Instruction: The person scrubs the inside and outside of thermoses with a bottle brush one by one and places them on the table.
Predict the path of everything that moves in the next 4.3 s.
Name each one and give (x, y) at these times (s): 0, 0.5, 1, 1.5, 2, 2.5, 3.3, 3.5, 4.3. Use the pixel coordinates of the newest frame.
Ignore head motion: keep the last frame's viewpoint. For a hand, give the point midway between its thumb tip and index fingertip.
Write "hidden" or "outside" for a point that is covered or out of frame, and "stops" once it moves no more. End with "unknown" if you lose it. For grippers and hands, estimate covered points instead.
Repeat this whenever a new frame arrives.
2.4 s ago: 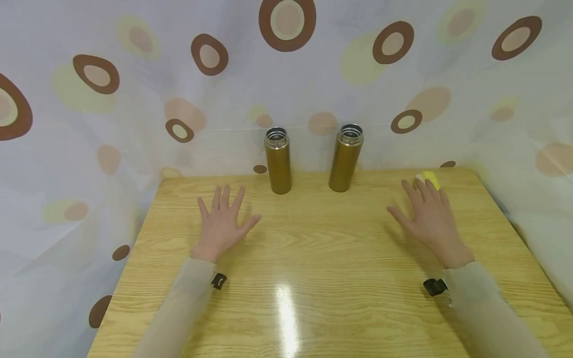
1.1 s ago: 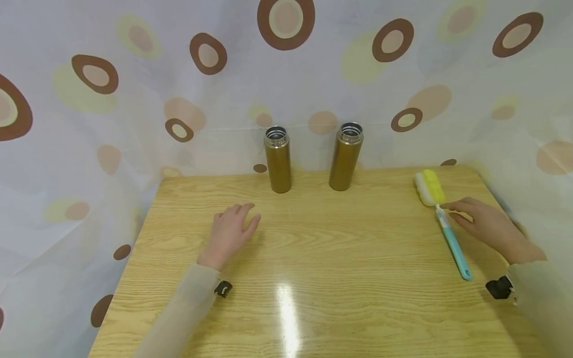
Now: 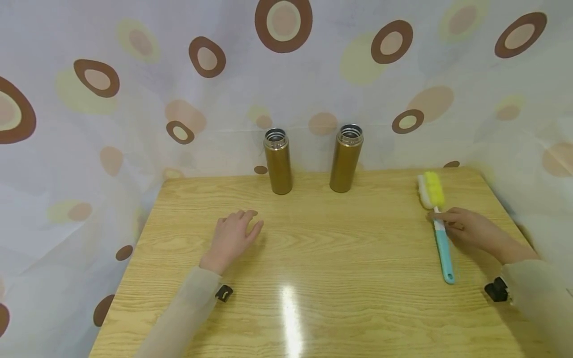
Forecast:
bottle brush with yellow sponge and turquoise handle: (440, 224) (438, 224) (442, 221) (459, 193) (489, 179) (478, 177) (470, 176) (469, 176) (451, 181)
left hand: (268, 216) (268, 218) (268, 219) (268, 220) (268, 222) (269, 222) (268, 218) (267, 213) (270, 194)
right hand: (436, 221) (437, 223) (444, 222) (458, 198) (475, 180) (465, 179) (468, 175) (471, 173) (460, 177)

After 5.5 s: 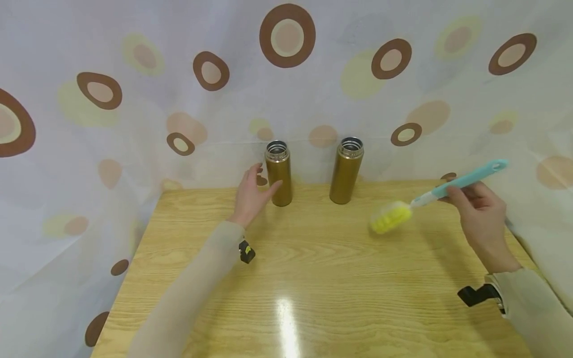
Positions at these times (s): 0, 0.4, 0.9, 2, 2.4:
gold thermos: (279, 175) (279, 175) (279, 175) (285, 186) (290, 197)
left hand: (278, 172) (283, 166) (287, 165) (294, 175) (299, 187)

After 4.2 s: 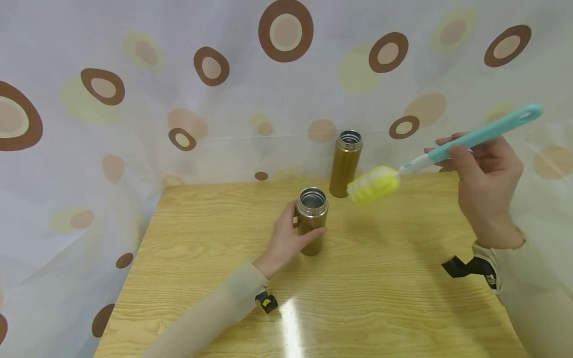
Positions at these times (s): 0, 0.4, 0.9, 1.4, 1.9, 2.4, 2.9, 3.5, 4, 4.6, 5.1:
bottle brush with yellow sponge and turquoise handle: (430, 158) (425, 142) (394, 144) (383, 145) (375, 141) (363, 142) (353, 146) (342, 148) (331, 149) (322, 158) (317, 173)
right hand: (451, 143) (449, 124) (417, 125) (403, 126) (395, 123) (380, 126) (366, 133) (351, 138) (335, 143) (325, 151) (322, 162)

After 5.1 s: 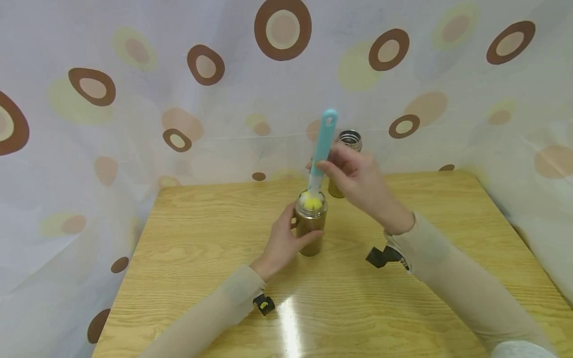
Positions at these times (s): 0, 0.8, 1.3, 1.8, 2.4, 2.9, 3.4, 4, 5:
bottle brush with yellow sponge and turquoise handle: (316, 175) (310, 202) (313, 199) (312, 202) (319, 189) (319, 202) (331, 185) (320, 206) (323, 207)
gold thermos: (311, 225) (310, 224) (311, 224) (311, 224) (310, 224) (312, 224) (303, 219) (302, 220) (295, 219)
right hand: (321, 164) (313, 184) (321, 162) (319, 179) (330, 157) (332, 170) (360, 151) (351, 184) (368, 183)

